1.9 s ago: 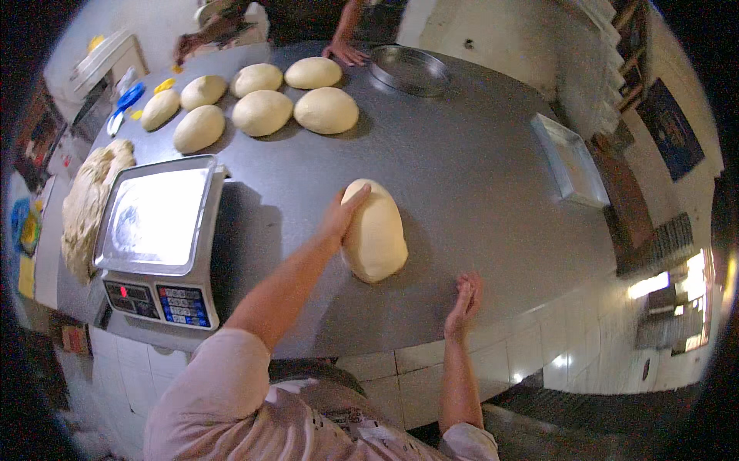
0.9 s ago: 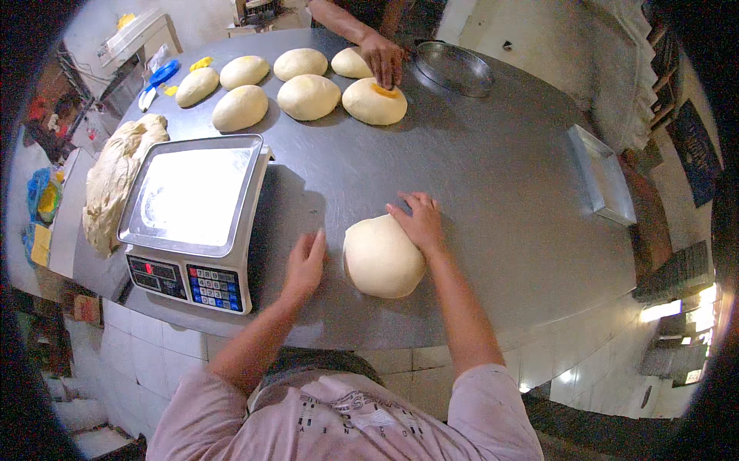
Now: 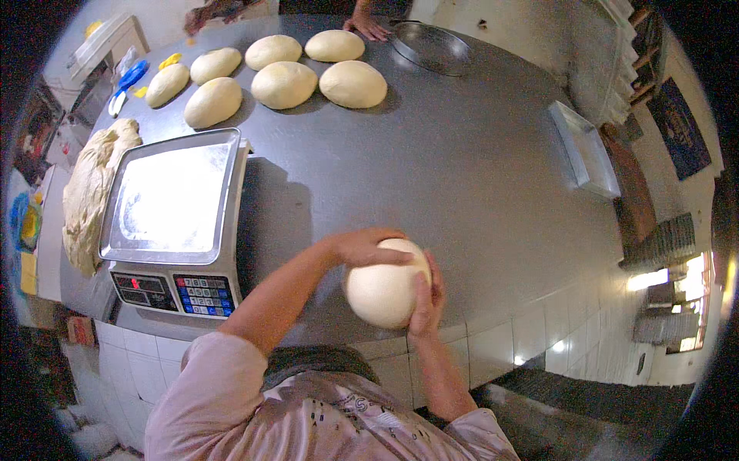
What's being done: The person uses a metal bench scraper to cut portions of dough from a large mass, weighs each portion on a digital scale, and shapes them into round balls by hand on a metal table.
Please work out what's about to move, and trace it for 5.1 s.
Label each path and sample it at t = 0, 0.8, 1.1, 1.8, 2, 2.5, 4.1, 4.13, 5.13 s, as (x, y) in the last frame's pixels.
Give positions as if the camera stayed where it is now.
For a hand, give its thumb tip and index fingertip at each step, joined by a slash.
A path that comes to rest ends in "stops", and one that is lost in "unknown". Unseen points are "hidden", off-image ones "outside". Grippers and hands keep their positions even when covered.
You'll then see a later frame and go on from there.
smooth round dough ball: (386, 285) (393, 280) (375, 295) (113, 284) (95, 147) (164, 118) stops
metal bench scraper: hidden hidden (106, 287) (106, 287) (106, 287) (106, 287) (65, 234) (66, 236) (74, 249)
left hand: (410, 260)/(410, 247) (412, 255)/(396, 228) (376, 279)/(369, 265) (77, 338)/(73, 322) (80, 339)/(78, 327) (74, 339)/(72, 335) (84, 262)/(84, 253) (87, 269)/(86, 258) (91, 274)/(92, 261)
right hand: (422, 271)/(428, 250) (435, 274)/(431, 252) (418, 279)/(409, 254) (98, 245)/(102, 236) (99, 86)/(103, 89) (136, 97)/(150, 92) (74, 230)/(68, 223) (74, 231)/(68, 225) (86, 258)/(79, 241)

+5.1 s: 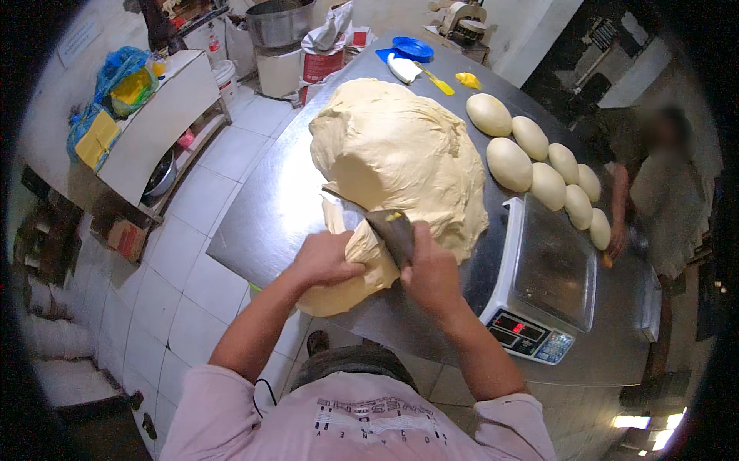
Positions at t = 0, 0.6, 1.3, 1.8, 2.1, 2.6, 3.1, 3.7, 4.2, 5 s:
metal bench scraper: (391, 234) (383, 208) (590, 375) (592, 350) (599, 352) (579, 357) (578, 339) (562, 327) (573, 305) (399, 277)
large dough portion: (346, 274) (246, 303) (591, 260) (549, 255) stops
left hand: (363, 269)/(350, 245) (220, 317)/(225, 272) (603, 258)/(594, 232) (638, 251)/(648, 219) (522, 184)/(528, 159) (412, 238)/(425, 214) (459, 263)/(460, 250) (459, 262)/(457, 262) (393, 238)/(391, 210) (331, 336)/(322, 318)
right hand: (408, 260)/(415, 233) (393, 210)/(405, 186) (596, 379)/(601, 380) (601, 359)/(598, 354) (604, 359)/(599, 350) (582, 371)/(581, 360) (585, 347)/(579, 338) (575, 337)/(568, 327) (570, 324)/(583, 295) (407, 294)/(397, 233)

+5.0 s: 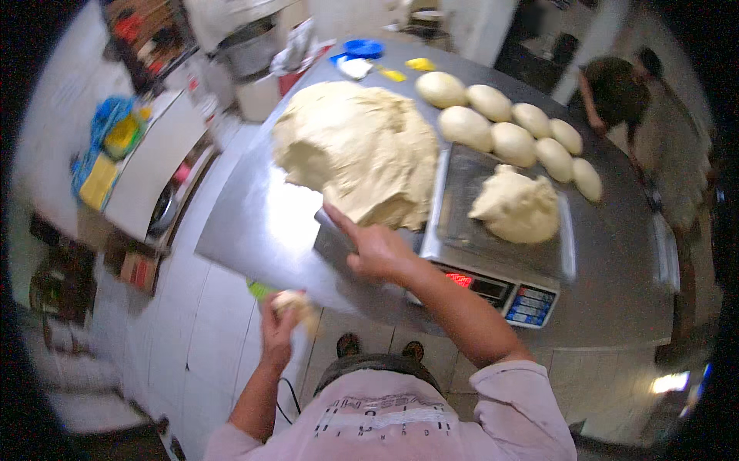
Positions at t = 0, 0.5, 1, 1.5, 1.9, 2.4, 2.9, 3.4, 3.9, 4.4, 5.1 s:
metal bench scraper: (338, 240) (585, 278) (590, 300) (589, 302) (545, 246) (319, 238) (463, 250) (593, 301) (592, 284) (597, 294) (573, 239)
small dough piece: (292, 308) (554, 114) hidden hidden hidden hidden hidden hidden hidden hidden hidden
small dough piece: hidden hidden hidden hidden hidden (322, 271) (361, 240) hidden hidden hidden hidden
left hand: (293, 307)/(285, 292) (546, 185)/(548, 134) (420, 196)/(411, 167) (351, 219)/(343, 191) (326, 247)/(324, 220) (318, 289)/(321, 267) (372, 249)/(357, 220) (514, 240)/(516, 209) (335, 249)/(325, 218) (349, 227)/(332, 210) (342, 258)/(338, 242)
right hand: (352, 256)/(328, 200) (590, 295)/(624, 265) (600, 312)/(622, 295) (597, 317)/(623, 298) (549, 277)/(594, 226) (326, 250)/(291, 209) (498, 272)/(524, 209) (598, 319)/(635, 298) (603, 302)/(629, 282) (606, 313)/(633, 294) (583, 266)/(621, 237)

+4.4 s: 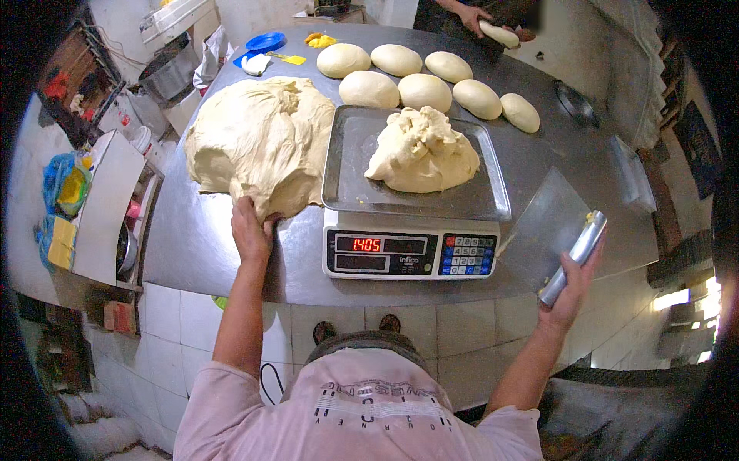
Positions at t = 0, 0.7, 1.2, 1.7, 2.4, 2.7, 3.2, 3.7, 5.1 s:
metal bench scraper: (553, 234) (503, 176) (461, 189) (407, 196) (296, 128) stops
large dough portion: (423, 152) (423, 152) (423, 152) (423, 152) (423, 152) (428, 151) (486, 112) (562, 191) (551, 255)
left hand: (272, 217)/(251, 204) (261, 248)/(252, 233) (401, 163)/(399, 149) (361, 160)/(363, 153) (266, 202)/(258, 188) (310, 177)/(304, 171) (375, 197)/(377, 170) (531, 191)/(530, 187) (544, 223)/(530, 226)
right hand: (566, 254)/(599, 226) (515, 202)/(563, 161) (474, 210)/(522, 155) (425, 213)/(455, 143) (393, 154)/(386, 103) (420, 185)/(394, 144) (532, 88)/(510, 81) (606, 164)/(591, 141) (577, 263)/(566, 261)

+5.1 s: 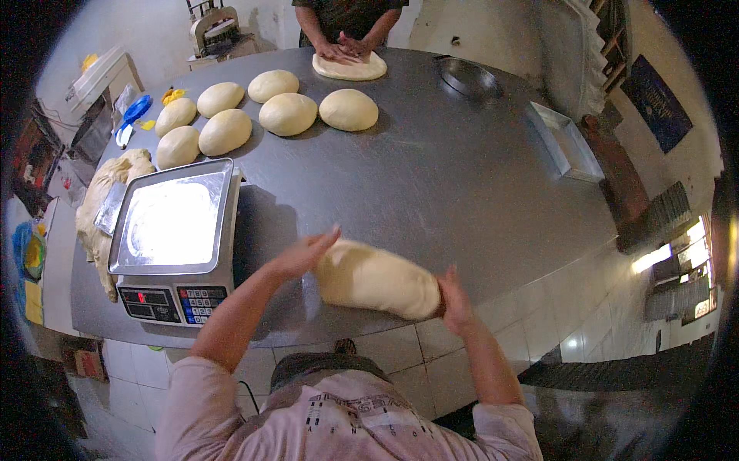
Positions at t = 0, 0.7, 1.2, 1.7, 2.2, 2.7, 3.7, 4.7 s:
large dough portion: (376, 280) (387, 267) (477, 168) (369, 258) (387, 247) (392, 306) (403, 291) (367, 297)
left hand: (339, 244)/(340, 248) (362, 245)/(371, 246) (435, 259)/(437, 224) (302, 226)/(292, 222) (385, 199)/(375, 203) (424, 279)/(418, 268) (440, 262)/(432, 262) (350, 271)/(349, 262)
right hand: (430, 283)/(424, 278) (375, 259)/(384, 221) (425, 278)/(428, 257) (463, 235)/(477, 221) (465, 274)/(476, 264) (416, 298)/(424, 278) (439, 284)/(448, 259) (411, 294)/(400, 268)

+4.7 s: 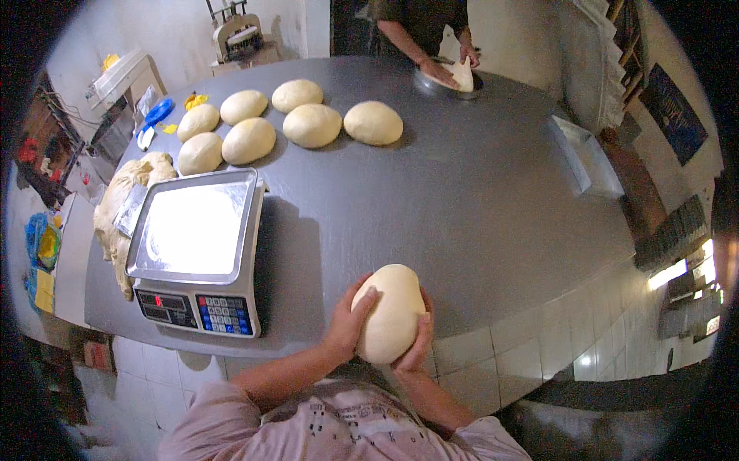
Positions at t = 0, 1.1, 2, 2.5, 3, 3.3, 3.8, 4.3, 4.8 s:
metal bench scraper: (131, 210) (131, 210) (143, 208) (126, 168) (96, 250) (100, 257) (100, 225) (101, 264) (100, 260)
digital scale with steel tray: (196, 248) (202, 250) (191, 266) stops
large dough portion: (387, 312) (385, 165) stops
folded dough portion: hidden hidden hidden hidden (117, 286) (117, 294) (120, 274) (125, 292) (120, 305)
left hand: (372, 287)/(370, 277) (148, 298)/(156, 288) (151, 282)/(139, 264) (167, 250)/(150, 216) (120, 307)/(119, 298) (121, 329)/(121, 319) (112, 282)/(107, 263) (126, 312)/(125, 294) (118, 340)/(117, 316)
right hand: (432, 311)/(421, 284) (291, 252)/(296, 251) (159, 209)/(175, 175) (145, 153)/(162, 139) (119, 242)/(114, 235) (117, 251)/(116, 246) (124, 230)/(123, 212) (119, 264)/(114, 256) (121, 259)/(116, 249)

